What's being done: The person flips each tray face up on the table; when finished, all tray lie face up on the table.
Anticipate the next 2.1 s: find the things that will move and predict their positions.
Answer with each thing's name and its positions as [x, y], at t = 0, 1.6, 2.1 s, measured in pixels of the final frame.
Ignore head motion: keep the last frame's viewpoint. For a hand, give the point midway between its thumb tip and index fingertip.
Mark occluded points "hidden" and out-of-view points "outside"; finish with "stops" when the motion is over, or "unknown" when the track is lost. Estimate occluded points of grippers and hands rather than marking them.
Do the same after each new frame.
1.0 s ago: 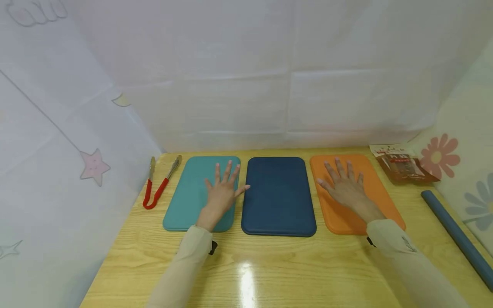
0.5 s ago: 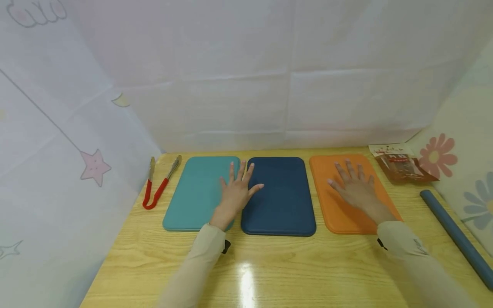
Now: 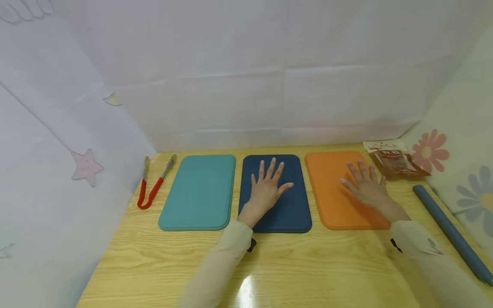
left hand: [281, 173] [320, 195] [324, 194]

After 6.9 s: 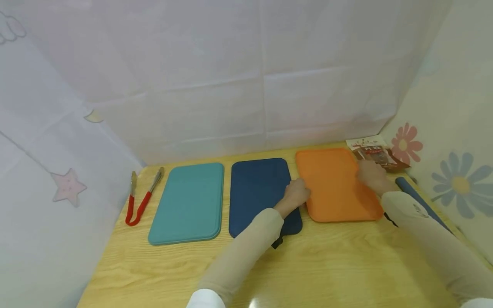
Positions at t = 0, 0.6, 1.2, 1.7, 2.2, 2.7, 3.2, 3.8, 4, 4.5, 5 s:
dark blue tray: [263, 196] [263, 196] [264, 193] [264, 193] [263, 189] [263, 187] [258, 184] [257, 175] [255, 173] [245, 182] [251, 188]
left hand: [301, 190] [237, 188] [234, 193] [237, 199] [242, 223] [243, 226] [236, 226] [243, 211] [242, 205] [223, 201] [209, 191]
right hand: [349, 170] [282, 181] [284, 181] [284, 174] [281, 168] [278, 162] [268, 153] [257, 145] [254, 144] [269, 184] [274, 194]

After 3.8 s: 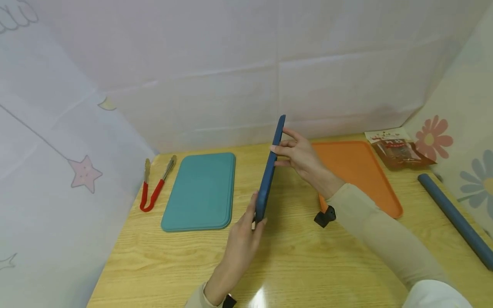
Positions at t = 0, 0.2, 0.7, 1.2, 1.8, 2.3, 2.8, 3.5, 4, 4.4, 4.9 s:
dark blue tray: [270, 169] [268, 167] [258, 177] [263, 181] [271, 185] [276, 183] stops
left hand: [255, 206] [254, 200] [234, 195] [220, 184] [231, 188] [236, 188] [232, 182] [173, 191] [173, 192] stops
right hand: [270, 137] [268, 137] [281, 178] [287, 188] [296, 177] [299, 176] [299, 174] [223, 175] [216, 187] [220, 176] [218, 170]

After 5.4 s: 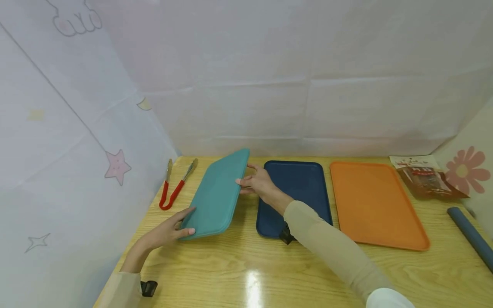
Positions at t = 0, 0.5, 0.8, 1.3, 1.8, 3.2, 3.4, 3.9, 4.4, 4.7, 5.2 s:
left hand: [188, 218] [191, 229] [194, 228] [196, 220] [197, 211] [167, 189] [174, 186] [181, 189] [182, 194] [184, 192] [207, 179]
right hand: [236, 172] [235, 164] [232, 159] [228, 152] [221, 151] [243, 196] [245, 197] [245, 192] [245, 187] [244, 189] [248, 178]

